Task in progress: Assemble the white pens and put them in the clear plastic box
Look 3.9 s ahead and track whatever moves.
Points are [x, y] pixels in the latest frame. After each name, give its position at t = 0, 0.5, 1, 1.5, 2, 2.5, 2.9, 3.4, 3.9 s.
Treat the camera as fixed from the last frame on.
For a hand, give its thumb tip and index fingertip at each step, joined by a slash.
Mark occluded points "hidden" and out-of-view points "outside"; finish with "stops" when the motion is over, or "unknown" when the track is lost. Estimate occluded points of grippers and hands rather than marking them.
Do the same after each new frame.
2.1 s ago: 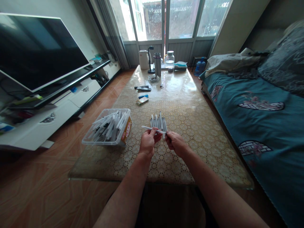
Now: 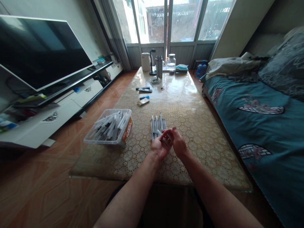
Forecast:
white pen: [162, 137] [158, 139] [117, 120] hidden hidden hidden hidden hidden hidden
white pen: [165, 125] [165, 125] [170, 128] [170, 131] [174, 131] [166, 141] [166, 137] stops
left hand: [165, 134]/[166, 131] [161, 135]/[162, 136] [122, 121]/[124, 121] [108, 120]/[106, 114] [132, 122]/[133, 116] [165, 131]/[168, 134] [167, 128]/[168, 132] [165, 126]/[167, 130] [164, 125]/[164, 129]
right hand: [174, 127]/[164, 135] [171, 132]/[167, 132] [169, 138]/[168, 136] [173, 140]/[173, 135] [175, 139]/[173, 137] [164, 140]/[165, 141] [164, 135]/[166, 138] [164, 133]/[166, 137] [162, 133]/[164, 136]

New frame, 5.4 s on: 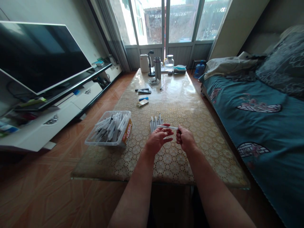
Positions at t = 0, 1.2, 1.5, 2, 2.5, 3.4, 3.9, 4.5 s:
white pen: [168, 127] [157, 129] [156, 129] [156, 130] [155, 130] [153, 130] [150, 127] [159, 132]
left hand: [168, 133]/[169, 125] [159, 125]/[160, 129] [158, 125]/[159, 129] [158, 128]/[159, 129] [157, 128]/[158, 129] [155, 128]/[153, 128] [153, 124]/[152, 124] [160, 126]/[161, 129]
right hand: [178, 125]/[178, 132] [169, 128]/[170, 136] [167, 130]/[168, 132] [167, 129]/[167, 136] [166, 129]/[167, 136] [163, 130]/[166, 134] [162, 133]/[164, 138] [160, 132]/[161, 135]

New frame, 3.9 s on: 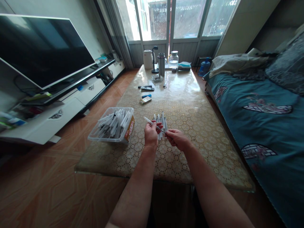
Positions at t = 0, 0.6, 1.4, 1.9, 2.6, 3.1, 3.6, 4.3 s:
white pen: [153, 125] [162, 130] [164, 134] [145, 126] hidden hidden hidden hidden
left hand: [155, 122]/[155, 122] [163, 124]/[164, 127] [167, 130]/[167, 129] [146, 123]/[149, 124] [127, 116]/[126, 113] [153, 120]/[154, 116] [159, 129]/[159, 126] [165, 127]/[158, 117]
right hand: [165, 131]/[167, 136] [163, 130]/[164, 133] [174, 134]/[170, 125] [175, 130]/[174, 125] [172, 133]/[170, 130] [169, 137]/[164, 133] [172, 136]/[172, 133] [173, 132]/[170, 128]

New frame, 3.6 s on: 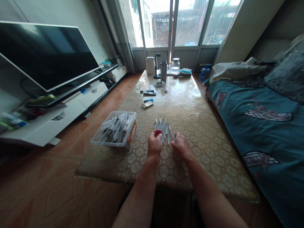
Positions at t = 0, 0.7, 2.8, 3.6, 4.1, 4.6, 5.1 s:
white pen: [171, 132] [172, 132] [168, 134] [166, 133] [173, 132] [164, 131] [163, 132]
left hand: [161, 134]/[161, 131] [167, 132]/[160, 123] [163, 128]/[164, 132] [163, 127]/[163, 128] [170, 134]/[171, 131] [165, 129]/[164, 131] [164, 129]/[164, 132]
right hand: [174, 142]/[174, 138] [176, 138]/[172, 133] [164, 137]/[162, 140] [168, 136]/[165, 139] [177, 130]/[179, 133] [174, 131]/[174, 138] [171, 133]/[174, 140]

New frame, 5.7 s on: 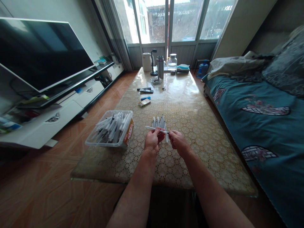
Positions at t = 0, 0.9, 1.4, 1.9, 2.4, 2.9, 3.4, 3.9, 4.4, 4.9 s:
white pen: [157, 130] [156, 129] [156, 129] [157, 129] [148, 130] [161, 133] [165, 138] [160, 138] [116, 120] hidden
white pen: hidden hidden hidden hidden [163, 128] [163, 128] [163, 128] [163, 128] [164, 133] [166, 136]
left hand: [160, 127]/[161, 130] [159, 127]/[159, 129] [159, 126]/[159, 129] [159, 127]/[159, 128] [149, 127]/[147, 126] [162, 127]/[162, 128] [167, 133]/[169, 132] [162, 135]/[163, 135] [124, 124]/[124, 124] [109, 118]/[107, 118]
right hand: [168, 132]/[171, 135] [167, 131]/[169, 133] [168, 130]/[168, 134] [168, 129]/[167, 136] [172, 144]/[168, 143] [168, 140]/[168, 139] [171, 131]/[168, 129] [170, 134]/[170, 134] [171, 140]/[169, 133] [173, 141]/[170, 136]

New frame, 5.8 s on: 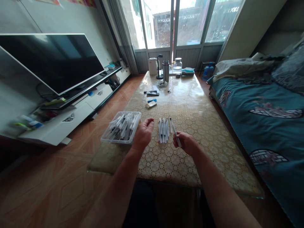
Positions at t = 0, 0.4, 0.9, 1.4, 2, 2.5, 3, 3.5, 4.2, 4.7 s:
white pen: [175, 132] [173, 136] [173, 133] [172, 132] [169, 130] [172, 138] [170, 129] [165, 131] stops
left hand: [153, 122]/[154, 120] [169, 133]/[174, 137] [169, 131]/[173, 136] [169, 129]/[172, 135] [165, 128]/[168, 133] [172, 139]/[174, 135] [168, 131]/[169, 132] [164, 132]/[166, 133] stops
right hand: [177, 137]/[175, 138] [170, 140]/[169, 140] [168, 137]/[167, 140] [168, 137]/[168, 140] [168, 138]/[165, 140] [177, 132]/[177, 136] [178, 131]/[177, 139] [173, 133]/[174, 138] stops

